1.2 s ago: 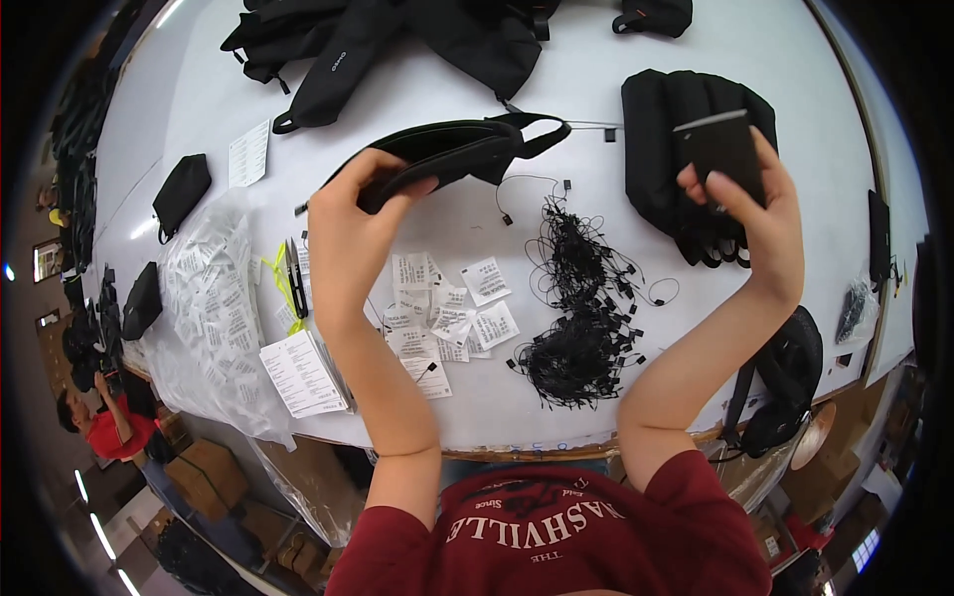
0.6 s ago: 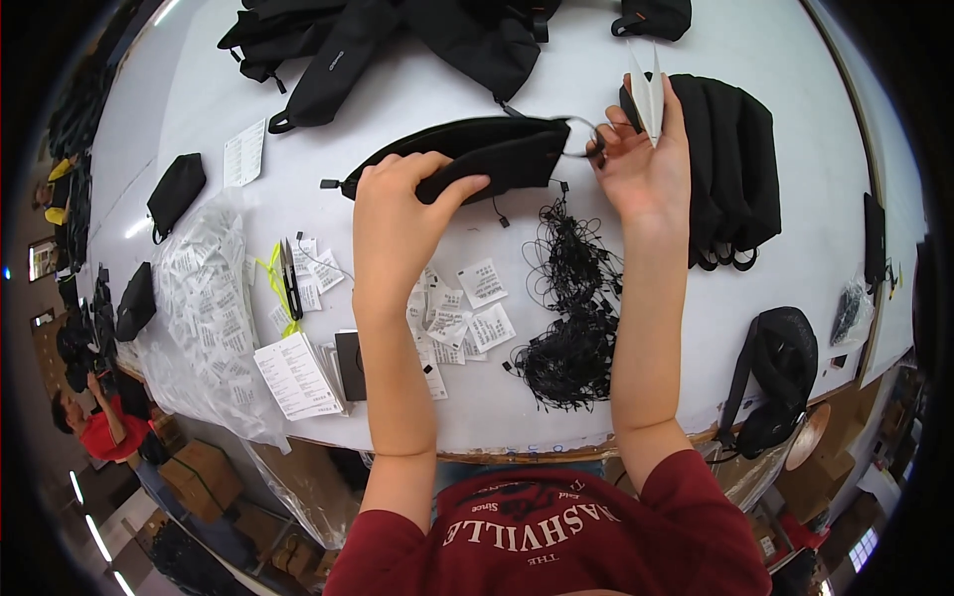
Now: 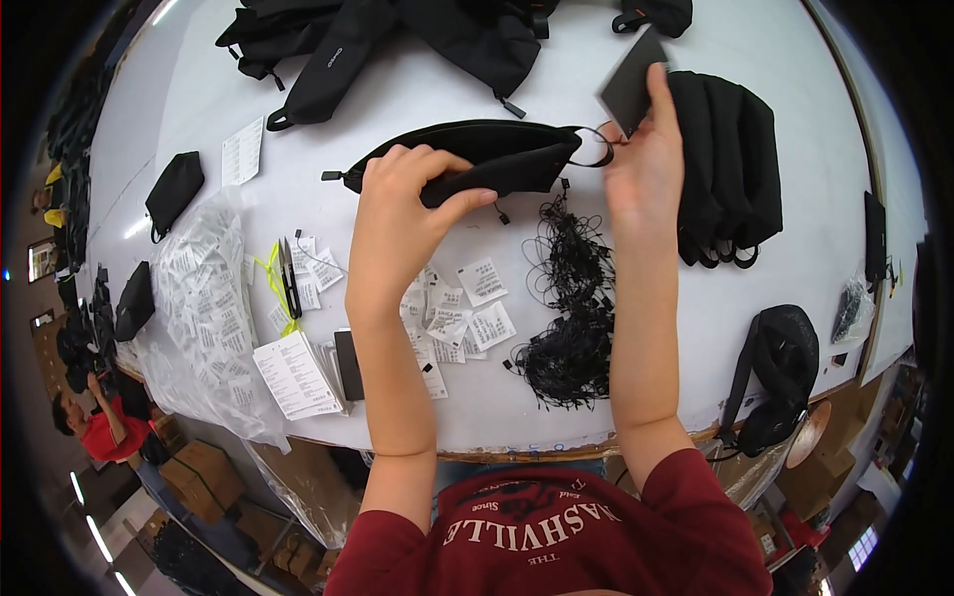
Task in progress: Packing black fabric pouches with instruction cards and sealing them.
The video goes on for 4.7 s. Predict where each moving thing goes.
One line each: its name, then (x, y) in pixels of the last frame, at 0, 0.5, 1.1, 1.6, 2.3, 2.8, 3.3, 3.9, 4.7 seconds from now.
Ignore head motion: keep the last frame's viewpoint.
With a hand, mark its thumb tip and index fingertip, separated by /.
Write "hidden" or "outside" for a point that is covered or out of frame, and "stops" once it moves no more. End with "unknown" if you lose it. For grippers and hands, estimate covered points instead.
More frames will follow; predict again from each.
black zippered fabric pouch: (468, 161) (444, 166) (443, 170) (439, 110) (389, 143) (420, 153) (470, 181) (496, 193) (353, 182)
left hand: (483, 198)/(456, 183) (411, 268)/(378, 248) (394, 160)/(377, 149) (410, 130)/(359, 99) (344, 145)/(365, 116) (367, 144)/(398, 120) (449, 154)/(462, 124) (495, 170)/(500, 146) (311, 148)/(330, 157)
right hand: (661, 67)/(641, 86) (492, 146)/(500, 136) (478, 166)/(499, 143) (499, 135)/(521, 105) (492, 133)/(493, 129) (502, 191)/(505, 151) (506, 133)/(506, 114) (551, 93)/(567, 73) (434, 244)/(433, 225)

